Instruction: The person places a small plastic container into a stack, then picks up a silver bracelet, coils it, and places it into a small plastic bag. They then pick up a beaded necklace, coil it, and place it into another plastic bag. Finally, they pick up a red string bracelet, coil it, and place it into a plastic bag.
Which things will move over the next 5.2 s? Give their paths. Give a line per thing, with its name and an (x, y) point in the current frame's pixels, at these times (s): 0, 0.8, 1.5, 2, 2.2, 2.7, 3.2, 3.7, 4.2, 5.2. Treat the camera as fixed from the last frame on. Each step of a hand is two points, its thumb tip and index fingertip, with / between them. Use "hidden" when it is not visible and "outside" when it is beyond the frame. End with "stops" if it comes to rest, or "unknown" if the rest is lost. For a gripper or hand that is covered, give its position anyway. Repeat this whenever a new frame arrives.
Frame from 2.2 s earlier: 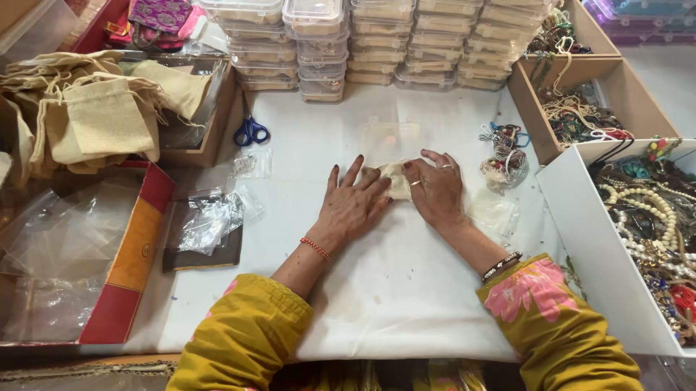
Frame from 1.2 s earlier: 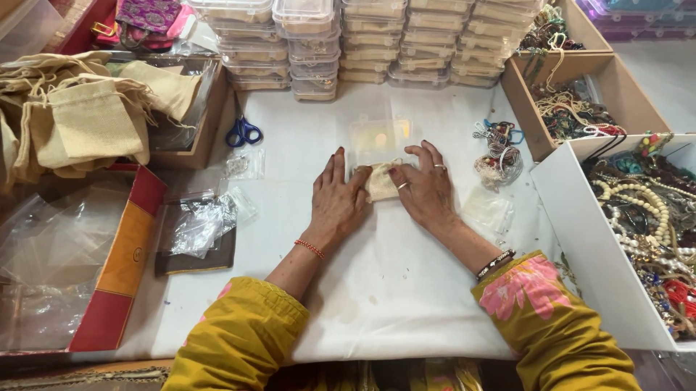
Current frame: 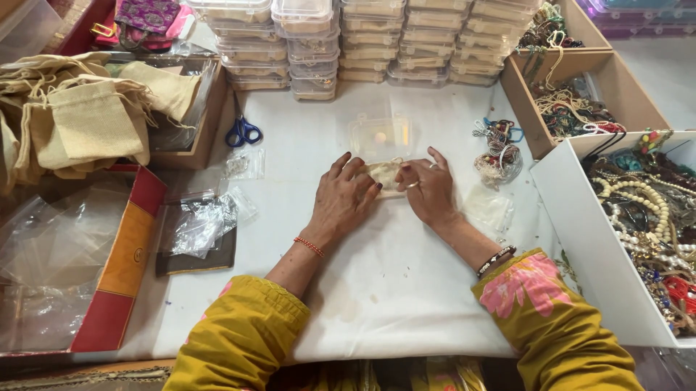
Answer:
small clear plastic container with red sticker: (382, 172) (387, 176) (387, 173) (379, 171) (384, 177) (375, 167) (375, 172) (375, 171) (382, 159) (268, 42)
left hand: (376, 188)/(370, 183) (373, 183)/(373, 167) (385, 196)/(383, 170) (349, 157)/(331, 136) (380, 195)/(369, 165) (365, 171)/(360, 165) (364, 170)/(364, 158) (363, 171)/(361, 157) (343, 157)/(337, 140) (230, 64)/(214, 53)
right hand: (403, 166)/(399, 178) (414, 158)/(403, 155) (406, 162)/(400, 167) (433, 149)/(417, 129) (438, 148)/(419, 131) (391, 176)/(396, 145) (392, 171)/(396, 145) (391, 170)/(396, 148) (399, 171)/(411, 153) (376, 203)/(374, 180)

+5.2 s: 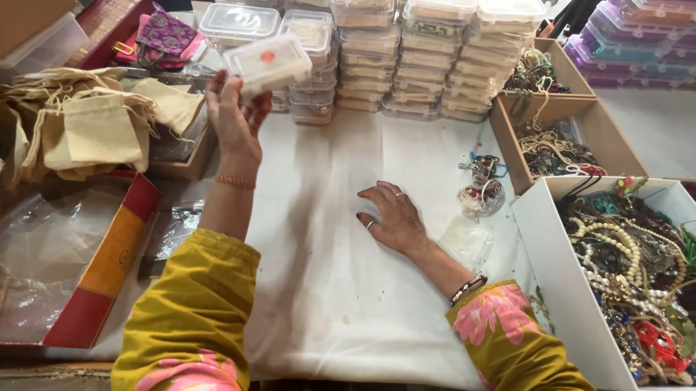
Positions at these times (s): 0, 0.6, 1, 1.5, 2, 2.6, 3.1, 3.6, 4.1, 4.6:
small clear plastic container with red sticker: (268, 63) outside outside outside outside outside outside outside outside hidden
left hand: (235, 80)/(223, 70) (179, 7)/(170, 9) outside outside outside outside outside outside (366, 162)/(369, 144) (363, 194)/(363, 183)
right hand: (362, 217)/(362, 195) (364, 216)/(364, 197) (363, 214)/(364, 199) (363, 213)/(365, 200) (361, 209)/(364, 199) (359, 208)/(361, 196) (358, 205)/(362, 195) (361, 207)/(363, 197) (363, 213)/(366, 202) (467, 181)/(467, 164)

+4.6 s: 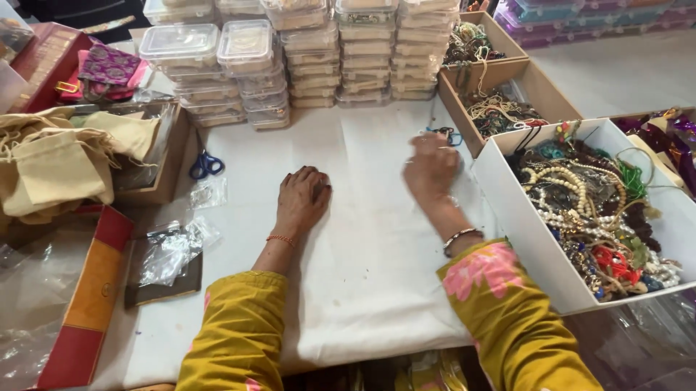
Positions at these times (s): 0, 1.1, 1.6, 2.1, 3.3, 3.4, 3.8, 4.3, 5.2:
white cord bracelet with beads: hidden (340, 183) (356, 172) (374, 169) (343, 166) (341, 165) (332, 182) (337, 187) (333, 163)
left hand: (325, 189)/(323, 179) (302, 157)/(309, 157) (325, 188)/(333, 152) (334, 170)/(344, 174) (309, 157)/(319, 176) (308, 155)/(317, 172) (313, 157)/(320, 155) (327, 177)/(331, 167) (328, 163)/(340, 154)
right hand: (417, 156)/(414, 141) (350, 195)/(351, 169) (355, 173)/(353, 166) (398, 140)/(398, 139) (368, 164)/(374, 169) (368, 168)/(373, 170) (342, 212)/(341, 201) (340, 202)/(345, 196) (345, 196)/(351, 190)

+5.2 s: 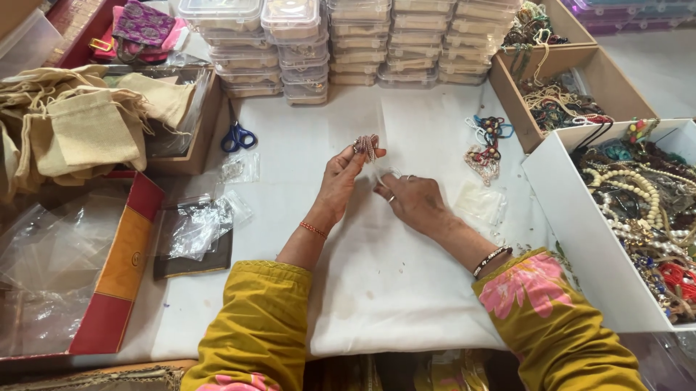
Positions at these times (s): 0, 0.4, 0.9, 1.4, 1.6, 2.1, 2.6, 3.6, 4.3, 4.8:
white cord bracelet with beads: (368, 151) (389, 179) (373, 150) (389, 184) (390, 185) (388, 181) (389, 182) (387, 179) (371, 189) (372, 191)
left hand: (366, 152)/(379, 143) (380, 171)/(382, 186) (372, 155)/(385, 148) (381, 168)/(384, 185) (386, 171)/(389, 188) (378, 183)/(384, 182) (379, 182)/(385, 183) (376, 172)/(384, 175) (371, 175)/(373, 181) (373, 179)/(375, 186)
right hand: (380, 189)/(386, 183) (396, 166)/(402, 166) (381, 188)/(385, 186) (389, 171)/(390, 167) (392, 168)/(380, 168) (388, 176)/(375, 166) (382, 183)/(373, 169) (383, 180)/(377, 162) (371, 195)/(372, 173) (374, 192)/(375, 176)

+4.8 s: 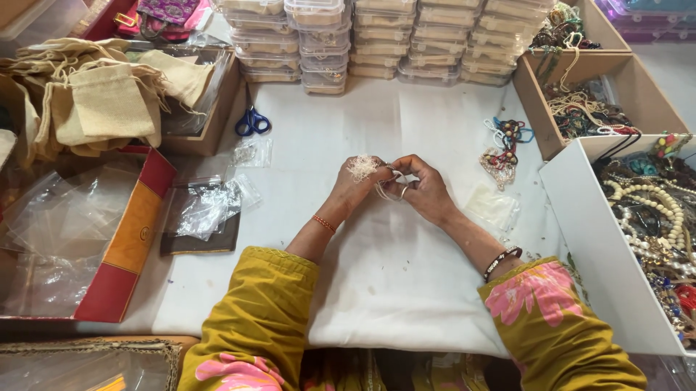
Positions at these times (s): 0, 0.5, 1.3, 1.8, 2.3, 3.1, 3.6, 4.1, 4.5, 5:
white cord bracelet with beads: (386, 184) (392, 177) (390, 132) (379, 169) (403, 159) (395, 173) (383, 154) (381, 154) (406, 183) (383, 150)
left hand: (388, 172)/(389, 179) (382, 162)/(382, 168) (339, 126)/(349, 131) (365, 145)/(371, 156) (375, 145)/(372, 168) (397, 163)/(405, 160) (368, 147)/(374, 141) (362, 147)/(369, 142) (393, 194)/(408, 183) (386, 145)/(398, 141)
right hand: (388, 184)/(390, 169) (396, 177)/(394, 167) (471, 134)/(462, 134) (414, 166)/(420, 136) (442, 154)/(436, 141) (394, 190)/(397, 154) (415, 163)/(408, 153) (420, 160)/(413, 151) (426, 150)/(420, 150) (404, 170)/(399, 171)

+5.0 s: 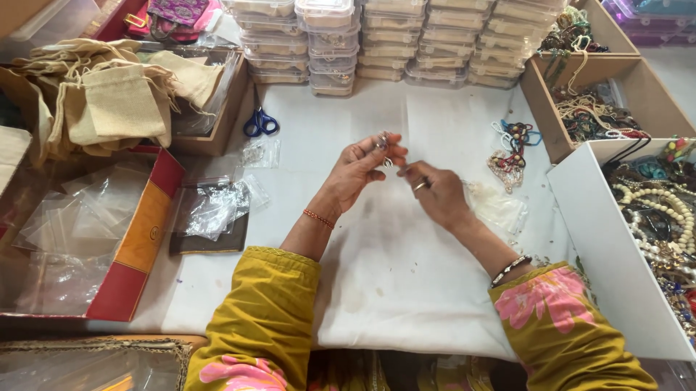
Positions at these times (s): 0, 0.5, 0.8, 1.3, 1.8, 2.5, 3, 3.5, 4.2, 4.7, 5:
white cord bracelet with beads: (386, 153) (398, 171) (408, 180) (389, 152) (411, 180) (383, 153) (405, 182) (406, 180) (406, 191) (401, 196) (398, 194)
left hand: (389, 148)/(401, 144) (392, 167)/(403, 158) (413, 186)/(411, 195) (390, 149)/(400, 147) (408, 174)/(417, 181) (381, 153)/(387, 145) (401, 168)/(403, 184) (399, 178)/(400, 186) (399, 192)/(394, 190) (394, 188)/(392, 185) (389, 172)/(384, 170)
right hand: (407, 173)/(402, 174) (407, 173)/(412, 169) (424, 157)/(425, 160) (393, 189)/(392, 187) (426, 154)/(427, 157) (391, 193)/(390, 187) (411, 171)/(403, 161) (409, 177)/(402, 171) (412, 188)/(401, 179) (407, 185)/(403, 178) (424, 177)/(433, 177)

